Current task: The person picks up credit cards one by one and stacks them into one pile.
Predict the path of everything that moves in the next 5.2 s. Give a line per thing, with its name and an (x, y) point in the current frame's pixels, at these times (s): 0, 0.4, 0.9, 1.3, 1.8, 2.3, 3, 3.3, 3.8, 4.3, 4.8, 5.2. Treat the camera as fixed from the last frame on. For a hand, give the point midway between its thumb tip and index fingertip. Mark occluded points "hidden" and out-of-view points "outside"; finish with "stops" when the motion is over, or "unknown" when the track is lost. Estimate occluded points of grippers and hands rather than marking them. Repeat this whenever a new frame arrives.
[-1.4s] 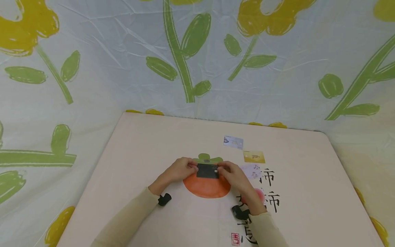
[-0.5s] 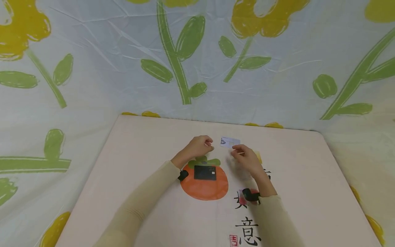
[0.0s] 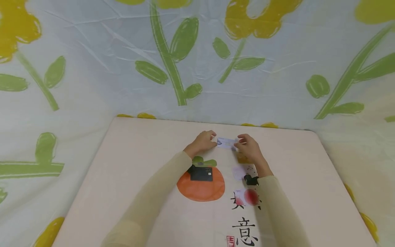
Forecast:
light blue credit card: (226, 143) (228, 144) (227, 143) (227, 142) (226, 142) (223, 143) (211, 146) (207, 151) (203, 160) (201, 168) (201, 172) (201, 173)
left hand: (223, 139) (225, 140) (224, 140) (223, 141) (225, 141) (222, 140) (210, 144) (204, 149) (200, 159) (198, 168) (199, 171) (199, 173)
right hand: (243, 141) (242, 143) (241, 145) (242, 144) (242, 143) (239, 142) (227, 144) (223, 149) (219, 158) (218, 165) (218, 169) (219, 170)

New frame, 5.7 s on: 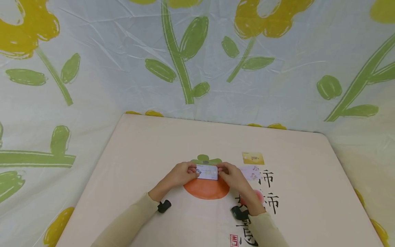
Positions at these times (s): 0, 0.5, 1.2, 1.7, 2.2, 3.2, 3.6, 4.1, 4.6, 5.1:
left hand: (205, 172) (204, 172) (209, 164) (235, 157) (248, 156) stops
right hand: (224, 169) (224, 169) (226, 167) (248, 157) (265, 153) (267, 158) stops

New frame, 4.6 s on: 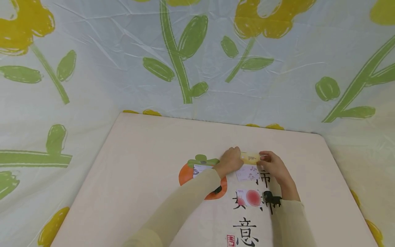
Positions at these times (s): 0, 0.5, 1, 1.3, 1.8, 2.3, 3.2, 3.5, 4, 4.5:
yellow credit card: (250, 158) (249, 157) (246, 156) (240, 156) (224, 159) (210, 162) (204, 168) (204, 171) stops
left hand: (245, 159) (246, 159) (245, 152) (239, 152) (222, 154) (208, 158) (201, 165) (202, 168) (203, 170) (202, 171)
right hand: (266, 156) (265, 156) (262, 155) (257, 155) (241, 157) (227, 161) (220, 167) (221, 169) stops

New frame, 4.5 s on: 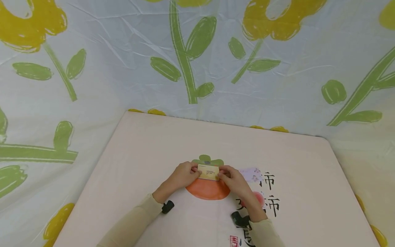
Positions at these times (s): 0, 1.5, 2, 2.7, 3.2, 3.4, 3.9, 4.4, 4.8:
lilac floral credit card: (251, 175) (251, 175) (251, 175) (253, 174) (253, 174) (253, 173) (253, 174) (250, 171) (245, 168)
left hand: (206, 172) (231, 169) (250, 174) (247, 177) (248, 177) (248, 176) (250, 175) (255, 176) (250, 171)
right hand: (225, 172) (246, 167) (263, 166) (266, 172) (266, 173) (266, 173) (267, 172) (267, 170) (263, 166)

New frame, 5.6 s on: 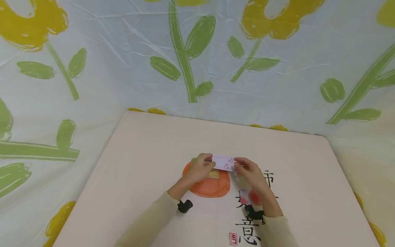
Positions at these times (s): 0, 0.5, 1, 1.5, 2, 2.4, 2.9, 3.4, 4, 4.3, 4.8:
lilac floral credit card: (223, 163) (209, 164) (207, 167) (208, 169) stops
left hand: (221, 159) (206, 161) (205, 162) (206, 164) (207, 166) (206, 166) (204, 167) (213, 174) (238, 189) (247, 190) (251, 192)
right hand: (241, 162) (227, 163) (225, 166) (225, 167) (225, 168) (225, 168) (225, 168) (234, 169) (252, 178) (258, 180) (266, 188)

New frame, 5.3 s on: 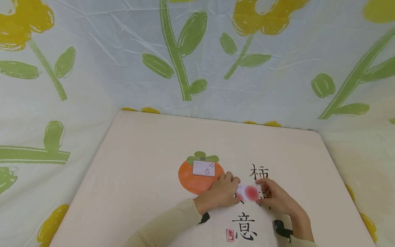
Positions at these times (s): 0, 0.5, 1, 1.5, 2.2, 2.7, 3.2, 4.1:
white credit card with red circles: (249, 193) (249, 192) (249, 192) (248, 188) (243, 182) (227, 174) (209, 167) (202, 167)
left hand: (245, 191) (244, 193) (244, 191) (245, 188) (241, 182) (225, 173) (208, 166) (202, 165)
right hand: (263, 192) (263, 193) (264, 191) (264, 184) (261, 178) (245, 172) (228, 165) (221, 165)

